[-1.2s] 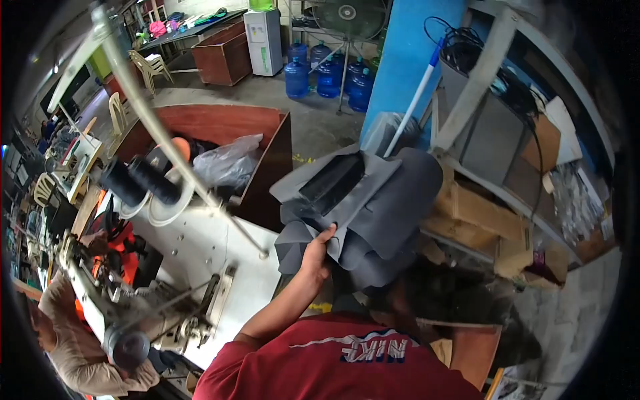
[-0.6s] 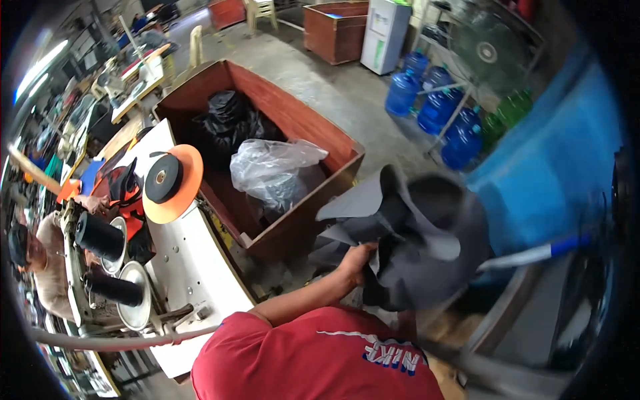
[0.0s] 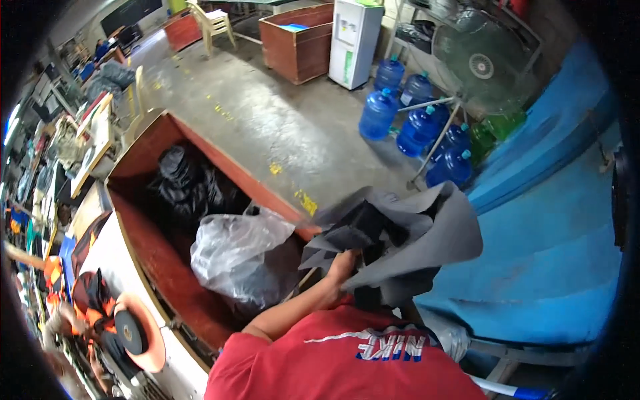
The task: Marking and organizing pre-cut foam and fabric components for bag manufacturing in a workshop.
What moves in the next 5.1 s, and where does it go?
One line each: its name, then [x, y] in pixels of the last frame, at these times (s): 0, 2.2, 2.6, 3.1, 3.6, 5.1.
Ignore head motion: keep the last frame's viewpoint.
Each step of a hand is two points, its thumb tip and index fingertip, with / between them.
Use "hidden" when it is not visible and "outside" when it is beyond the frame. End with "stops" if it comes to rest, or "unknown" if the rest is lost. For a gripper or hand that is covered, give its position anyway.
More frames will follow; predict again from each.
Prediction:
bundle of gray fabric panels: [392, 245] [211, 40] [208, 25] [205, 11] outside outside
gray fabric panel with black pocket: hidden hidden hidden [222, 7] outside outside
left hand: [357, 246]/[365, 250] [204, 40]/[207, 41] [203, 26]/[204, 28] [199, 14]/[202, 15] outside outside
right hand: [371, 291]/[372, 280] [230, 44]/[229, 46] [230, 27]/[230, 28] [224, 10]/[223, 10] [233, 1]/[233, 2] [236, 2]/[237, 1]

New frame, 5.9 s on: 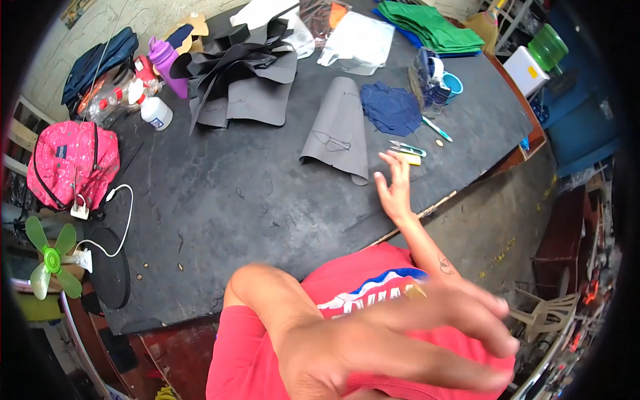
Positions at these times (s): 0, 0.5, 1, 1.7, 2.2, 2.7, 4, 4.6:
green-handled thread snips: [408, 149] [408, 149] [408, 149] [405, 134] [418, 147] [417, 146] [381, 148] [379, 151]
yellow lighter: [408, 159] [401, 152] [402, 149] [410, 124] [417, 133] [422, 127] stops
left hand: outside [473, 366]/[539, 257] [247, 263]/[328, 240] [421, 207]/[422, 176] [292, 220]/[272, 190] [180, 333]/[170, 343] [340, 182]/[335, 170] [345, 149]/[347, 151]
right hand: [380, 174]/[384, 155] [403, 161]/[403, 151] [407, 164]/[407, 156] [407, 139]/[412, 122] [417, 149]/[424, 137] [420, 154]/[421, 149] [363, 161]/[383, 145] [367, 158]/[377, 150]

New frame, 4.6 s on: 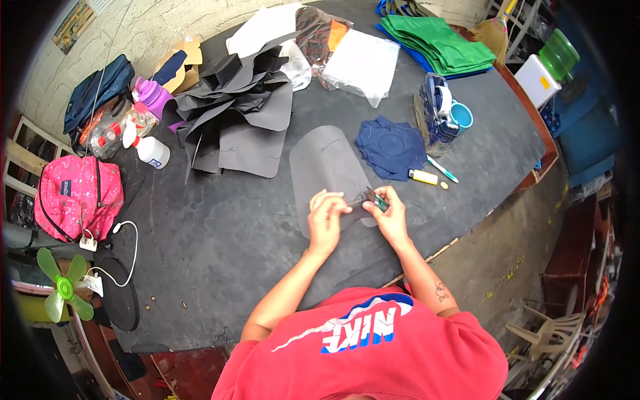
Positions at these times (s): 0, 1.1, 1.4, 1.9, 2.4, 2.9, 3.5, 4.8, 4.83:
gray fabric panel with black pocket: [330, 178] [323, 181] [323, 182] [322, 183] [322, 180] [321, 181] [324, 187] [329, 217] [326, 222]
green-handled thread snips: [377, 199] [355, 212] [356, 213] [358, 213] [354, 211] [362, 217] [363, 207] [386, 190] [390, 193]
left hand: [339, 203]/[341, 204] [330, 205]/[327, 199] [330, 205]/[326, 199] [322, 205]/[319, 198] [328, 217]/[326, 214] [336, 227]/[330, 223] [308, 238]/[293, 221] [175, 309]/[163, 317] [170, 321]/[161, 332]
right hand: [365, 205]/[375, 196] [357, 217]/[364, 207] [356, 218]/[363, 209] [361, 218]/[367, 207] [353, 217]/[358, 206] [364, 221]/[369, 211] [358, 222]/[364, 205] [380, 193]/[379, 193] [378, 199]/[378, 198]

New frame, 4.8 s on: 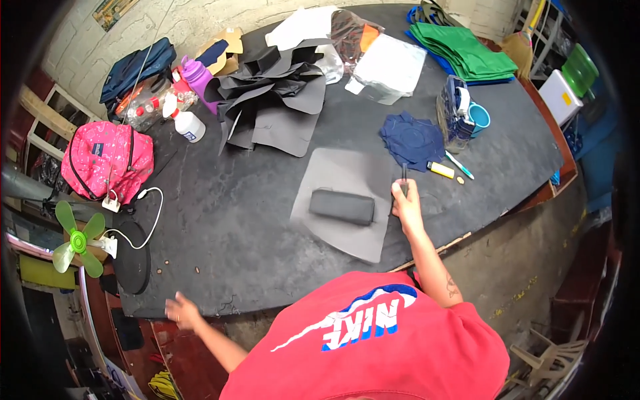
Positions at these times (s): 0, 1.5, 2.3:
gray fabric panel with black pocket: [343, 204] [347, 199] [362, 175]
green-handled thread snips: [404, 180] [401, 192] [377, 201]
left hand: [178, 294]/[167, 304] [313, 190]/[322, 189] [342, 244]/[343, 232]
right hand: [393, 186]/[393, 186] [392, 199]/[394, 191] [370, 204]/[366, 195]

